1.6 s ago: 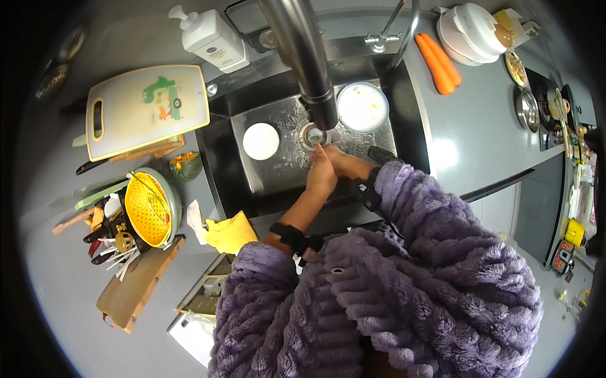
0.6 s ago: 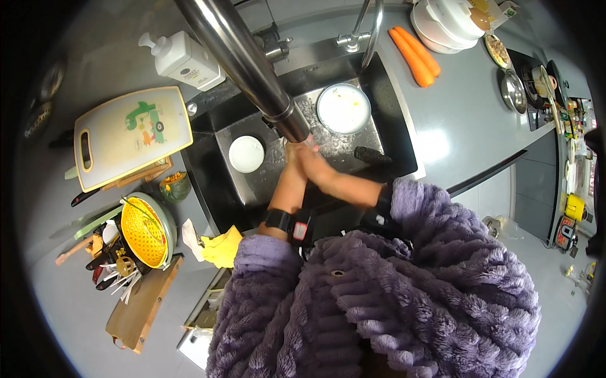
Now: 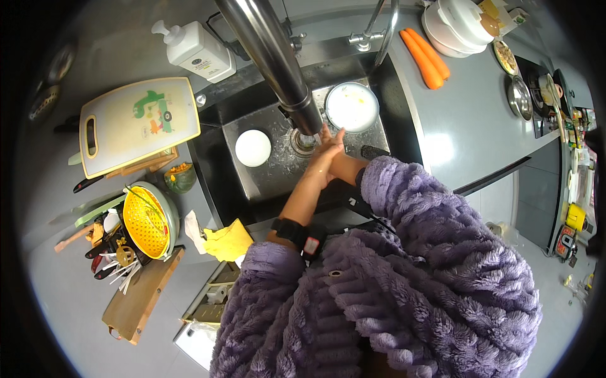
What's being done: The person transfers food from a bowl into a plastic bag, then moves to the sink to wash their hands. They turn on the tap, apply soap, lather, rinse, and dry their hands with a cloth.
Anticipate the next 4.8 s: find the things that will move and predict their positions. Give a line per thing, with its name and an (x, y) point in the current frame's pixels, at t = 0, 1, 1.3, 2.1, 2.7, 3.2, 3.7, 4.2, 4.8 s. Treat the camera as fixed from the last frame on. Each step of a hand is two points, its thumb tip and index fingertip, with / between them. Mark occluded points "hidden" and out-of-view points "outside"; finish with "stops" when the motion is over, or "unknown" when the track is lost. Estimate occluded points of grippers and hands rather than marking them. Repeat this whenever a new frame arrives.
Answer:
left hand: (336, 146)/(333, 145) (291, 137)/(314, 142) (313, 119)/(326, 128) (312, 145)/(309, 139) (307, 155)/(304, 148) (308, 118)/(317, 121) (309, 131)/(324, 130) (334, 143)/(345, 156) (284, 143)/(288, 153)
right hand: (318, 155)/(314, 140) (297, 153)/(296, 146) (319, 139)/(312, 133) (316, 131)/(301, 139) (300, 146)/(297, 134) (320, 135)/(308, 131) (305, 136)/(300, 140) (299, 140)/(294, 133) (295, 168)/(287, 155)

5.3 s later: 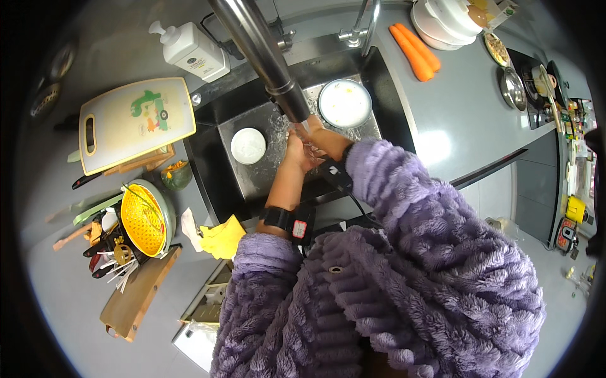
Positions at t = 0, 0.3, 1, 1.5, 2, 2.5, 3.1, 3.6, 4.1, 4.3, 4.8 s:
left hand: (289, 126)/(313, 133) (317, 110)/(319, 108) (311, 146)/(308, 140) (296, 137)/(308, 133) (300, 121)/(311, 120) (300, 133)/(321, 132) (300, 130)/(320, 131) (280, 144)/(295, 142) (314, 113)/(316, 114) (326, 118)/(330, 111) (306, 142)/(310, 139)
right hand: (297, 129)/(295, 128) (314, 139)/(307, 135) (300, 136)/(295, 145) (300, 132)/(303, 122) (305, 125)/(301, 123) (296, 140)/(297, 130) (297, 120)/(294, 117) (301, 159)/(294, 154) (316, 136)/(308, 136) (308, 138)/(305, 141) (310, 129)/(303, 138)

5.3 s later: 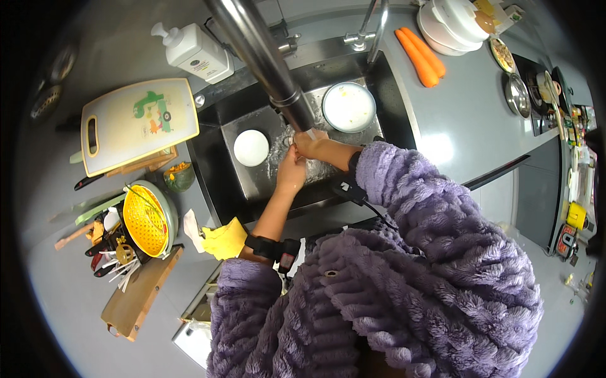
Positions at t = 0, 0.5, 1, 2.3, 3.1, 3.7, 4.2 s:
left hand: (304, 155)/(297, 143) (336, 120)/(345, 136) (320, 146)/(322, 124) (334, 115)/(347, 135) (296, 164)/(293, 157) (325, 134)/(332, 134) (330, 128)/(326, 128)
right hand: (298, 151)/(300, 138) (336, 140)/(333, 124) (340, 145)/(338, 133) (345, 128)/(339, 120) (289, 141)/(291, 140) (330, 134)/(328, 132) (365, 146)/(367, 140)

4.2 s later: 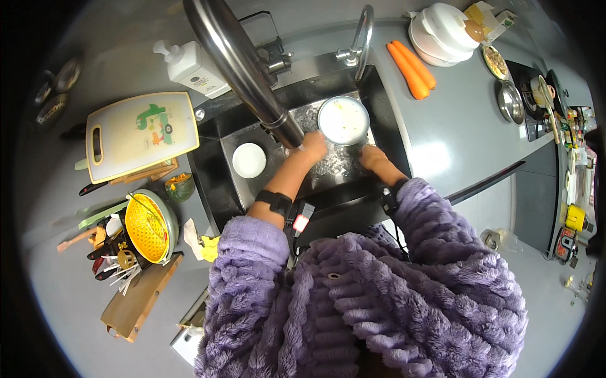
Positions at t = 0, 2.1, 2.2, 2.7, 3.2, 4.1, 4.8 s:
dark metal gooseneck faucet: (237, 62) (237, 62) (237, 62) (237, 62) (268, 60) (146, 83) (146, 83)
left hand: (324, 141)/(321, 142) (280, 167)/(281, 159) (291, 176)/(290, 173) (301, 177)/(296, 173) (286, 186)/(281, 178) (291, 180)/(284, 174) (299, 156)/(295, 162)
right hand: (359, 158)/(361, 152) (328, 153)/(326, 152) (324, 167)/(323, 165) (330, 173)/(330, 168) (300, 126)/(279, 92) (326, 160)/(331, 158) (314, 159)/(318, 157)

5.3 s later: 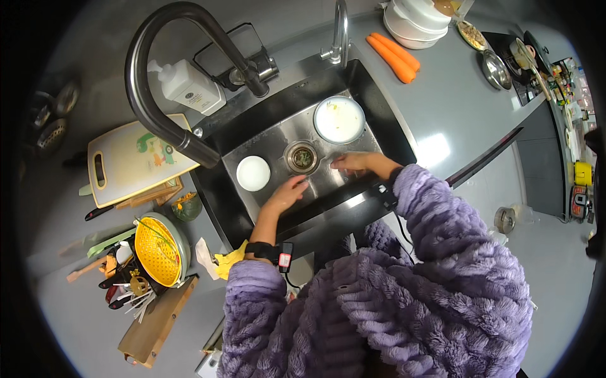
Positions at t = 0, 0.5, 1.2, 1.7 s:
left hand: (302, 185)/(292, 177) (293, 178)/(299, 171) (299, 165)/(305, 158) (282, 169)/(304, 164)
right hand: (332, 171)/(332, 161) (348, 131)/(330, 133) (342, 150)/(334, 154) (353, 126)/(341, 135)

